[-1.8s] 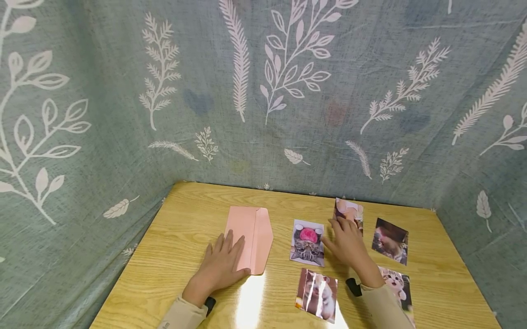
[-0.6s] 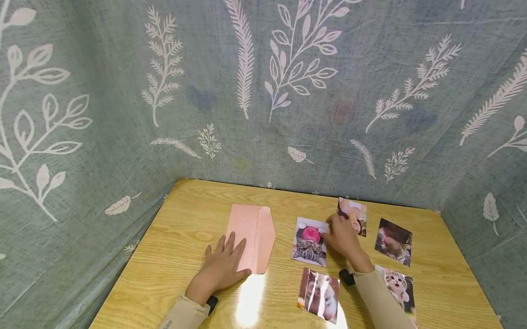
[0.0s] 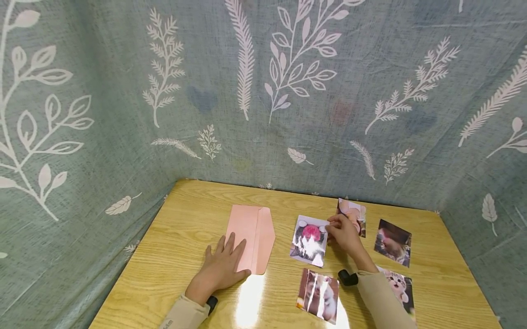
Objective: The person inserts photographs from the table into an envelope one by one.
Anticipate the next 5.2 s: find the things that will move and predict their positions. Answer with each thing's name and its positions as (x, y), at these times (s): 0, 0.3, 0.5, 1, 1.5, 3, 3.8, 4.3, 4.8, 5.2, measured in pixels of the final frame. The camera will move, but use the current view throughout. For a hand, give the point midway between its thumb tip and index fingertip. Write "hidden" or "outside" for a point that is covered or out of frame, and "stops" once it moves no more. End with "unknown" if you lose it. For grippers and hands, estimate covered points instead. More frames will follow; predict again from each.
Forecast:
photo of cat with pink hat: (310, 241) (306, 238) (303, 236) (293, 234) (282, 232) (264, 237) (260, 237) stops
right hand: (322, 224) (320, 222) (317, 221) (306, 217) (295, 214) (272, 219) (261, 219) (257, 220) stops

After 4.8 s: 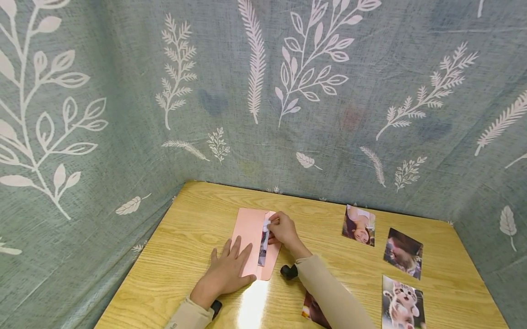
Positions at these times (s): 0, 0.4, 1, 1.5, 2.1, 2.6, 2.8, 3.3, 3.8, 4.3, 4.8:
hamster photo: (313, 311) (313, 311) (313, 311) (313, 311) (313, 311) (313, 311) (313, 311) (313, 311) (313, 311) (313, 311) (331, 317)
right hand: (262, 224) (264, 226) (264, 237) (261, 237) (259, 236) (266, 237) (277, 238) (311, 252) (334, 269) (337, 291) (335, 298)

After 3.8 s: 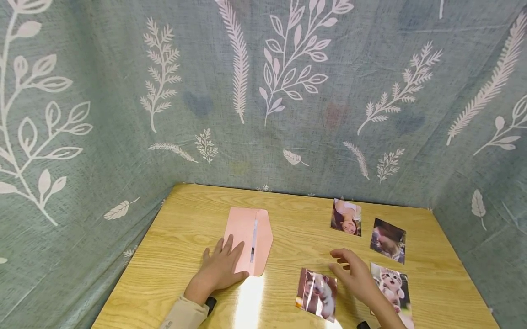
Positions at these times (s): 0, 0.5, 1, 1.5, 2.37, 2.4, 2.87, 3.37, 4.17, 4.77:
hamster photo: (317, 294) (317, 294) (315, 294) (315, 292) (312, 278) (312, 278) (304, 264) (293, 249) (278, 234) (267, 233)
right hand: (324, 260) (327, 281) (326, 288) (329, 282) (326, 265) (325, 265) (317, 252) (305, 238) (288, 224) (277, 222)

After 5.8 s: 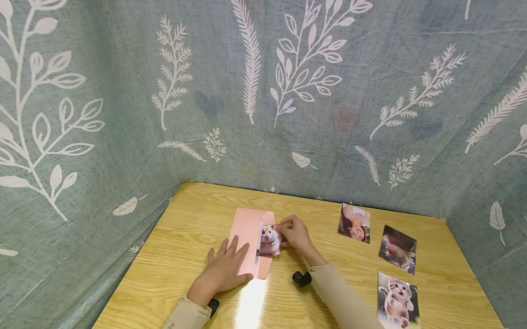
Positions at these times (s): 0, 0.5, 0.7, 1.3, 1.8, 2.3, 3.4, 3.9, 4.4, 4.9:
hamster photo: (269, 240) (267, 241) (266, 243) (267, 244) (267, 245) (264, 245) (261, 245) (260, 246) (259, 245) hidden
right hand: (273, 227) (267, 229) (266, 229) (271, 235) (271, 240) (266, 239) (259, 240) stops

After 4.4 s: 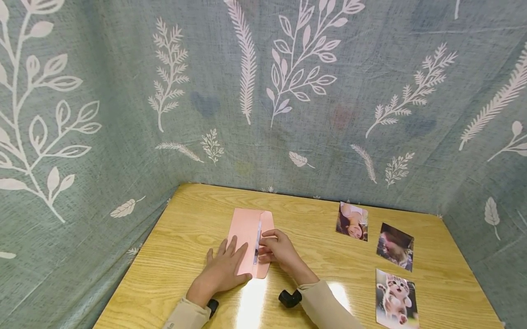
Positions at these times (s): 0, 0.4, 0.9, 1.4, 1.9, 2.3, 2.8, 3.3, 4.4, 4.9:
photo of kitten with raised paws: (396, 300) (396, 300) (396, 300) (396, 300) (396, 300) (396, 300) (396, 300) (396, 301) (390, 302) (382, 297)
right hand: (255, 238) (256, 239) (281, 239) (319, 246) (351, 256) (373, 264) (398, 282) (405, 299) (407, 289) (397, 281)

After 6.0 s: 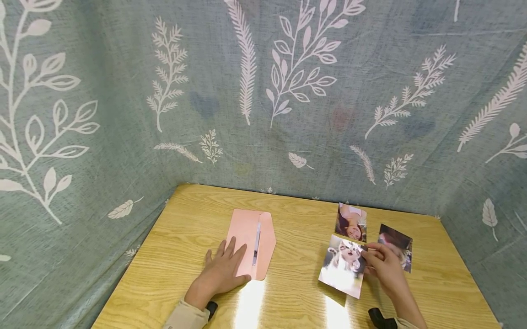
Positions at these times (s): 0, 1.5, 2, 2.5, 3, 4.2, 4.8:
photo of kitten with raised paws: (343, 266) (290, 242) (281, 239) (275, 241) (270, 243) (264, 245) (264, 246)
right hand: (358, 250) (303, 225) (292, 223) (286, 225) (279, 225) (266, 226) (269, 229)

